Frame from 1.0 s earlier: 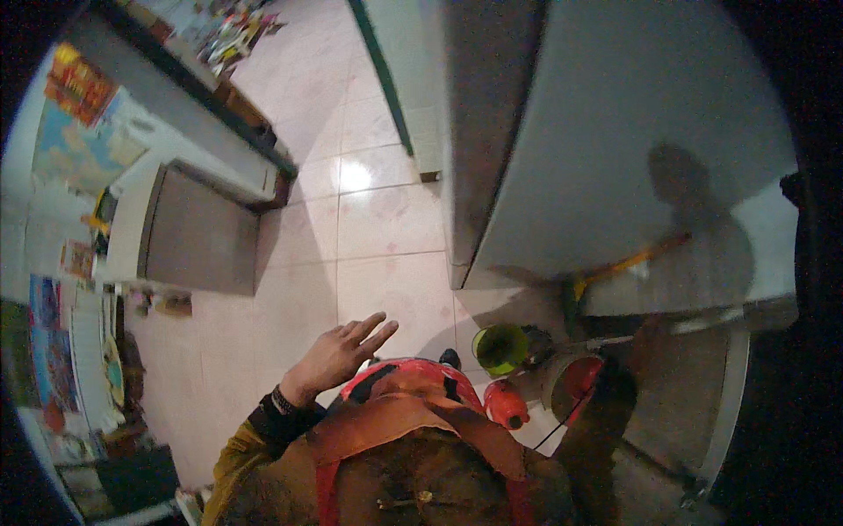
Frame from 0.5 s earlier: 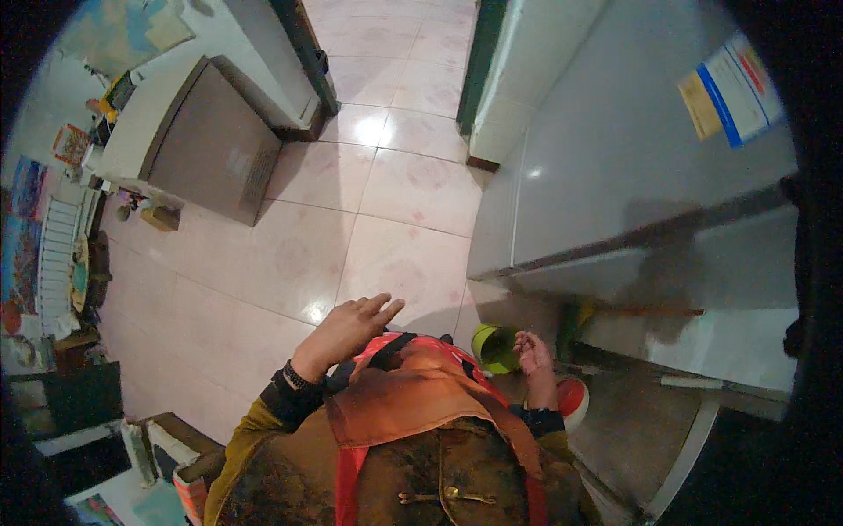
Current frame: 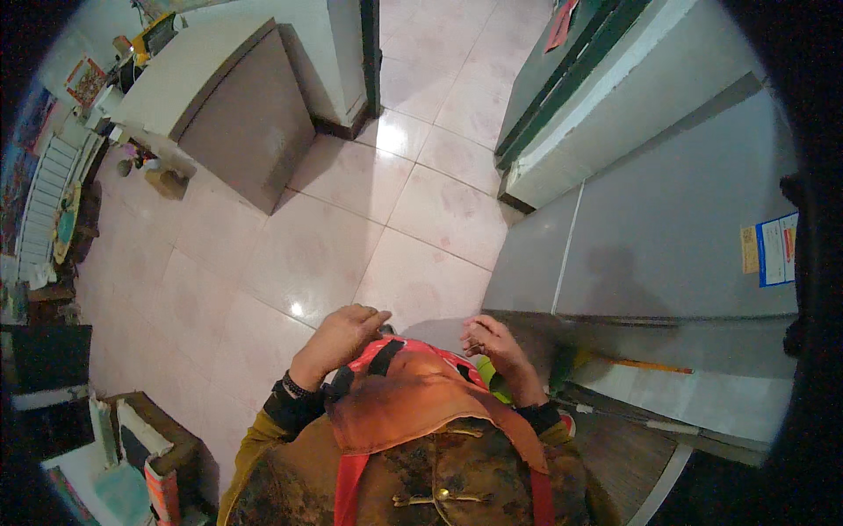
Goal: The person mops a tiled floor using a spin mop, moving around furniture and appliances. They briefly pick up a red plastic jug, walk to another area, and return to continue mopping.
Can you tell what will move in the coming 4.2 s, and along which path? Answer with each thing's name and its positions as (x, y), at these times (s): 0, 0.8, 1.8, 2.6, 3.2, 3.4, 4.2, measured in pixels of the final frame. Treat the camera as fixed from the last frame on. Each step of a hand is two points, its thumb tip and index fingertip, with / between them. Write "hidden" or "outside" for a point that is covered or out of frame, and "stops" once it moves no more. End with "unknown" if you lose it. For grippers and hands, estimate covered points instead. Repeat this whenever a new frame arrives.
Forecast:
left hand: (375, 337)/(389, 313) (448, 216)/(478, 174) (437, 40)/(446, 18) outside outside outside outside
right hand: (474, 327)/(467, 325) (484, 194)/(460, 180) (438, 31)/(432, 33) outside outside outside outside

